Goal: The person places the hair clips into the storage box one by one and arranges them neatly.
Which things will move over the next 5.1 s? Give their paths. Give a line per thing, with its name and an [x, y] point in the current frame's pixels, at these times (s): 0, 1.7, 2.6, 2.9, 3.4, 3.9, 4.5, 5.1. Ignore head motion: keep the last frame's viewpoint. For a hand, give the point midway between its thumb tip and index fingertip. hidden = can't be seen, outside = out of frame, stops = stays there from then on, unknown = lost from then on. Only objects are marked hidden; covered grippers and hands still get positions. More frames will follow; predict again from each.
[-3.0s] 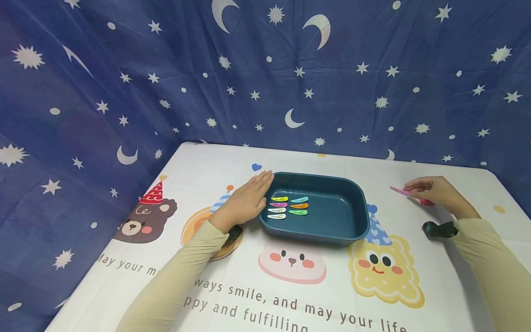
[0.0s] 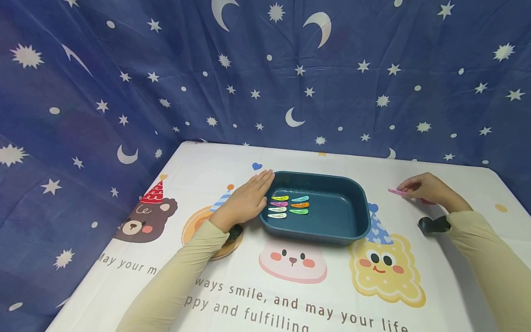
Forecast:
pink hair clip: [397, 192] [399, 194] [399, 188] [396, 186] [387, 185] [375, 185] [355, 184] [331, 193]
right hand: [400, 194] [402, 197] [404, 193] [402, 190] [392, 188] [380, 189] [362, 188] [338, 195]

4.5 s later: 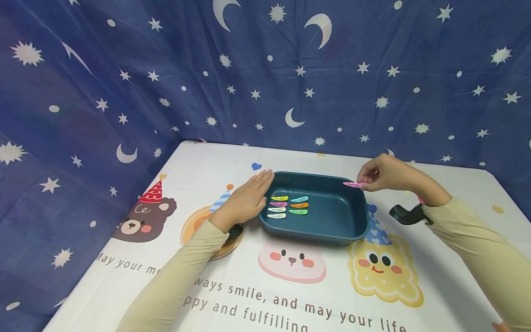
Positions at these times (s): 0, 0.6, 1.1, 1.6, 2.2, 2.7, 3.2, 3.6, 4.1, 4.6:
pink hair clip: [354, 184] [331, 194] [314, 200] [302, 206] [298, 214] stops
right hand: [361, 188] [338, 195] [322, 201] [309, 207] [302, 214] [301, 216] [302, 217] [303, 216] [306, 215] [308, 211]

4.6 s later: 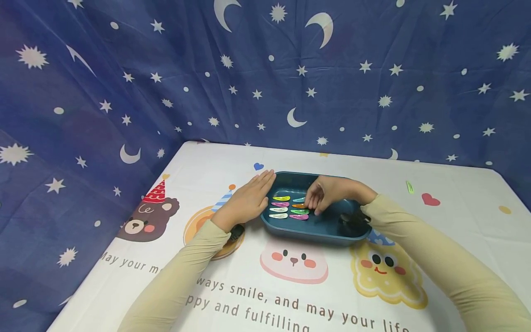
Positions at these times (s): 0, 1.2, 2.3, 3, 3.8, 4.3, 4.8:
right hand: [310, 211] [347, 186] [408, 173] [414, 175] [412, 181] [412, 183] [408, 185]

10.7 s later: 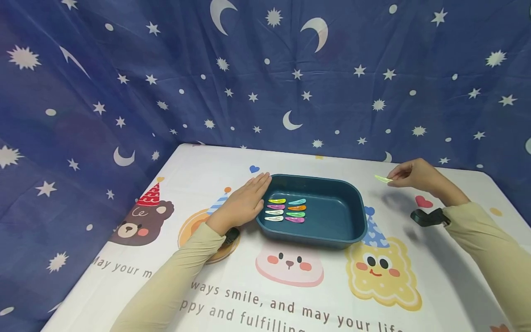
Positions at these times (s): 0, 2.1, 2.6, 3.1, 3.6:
light green hair clip: [383, 179] [319, 201] [316, 208] [316, 212] [315, 214]
right hand: [388, 184] [327, 202] [322, 208] [322, 211] [321, 214]

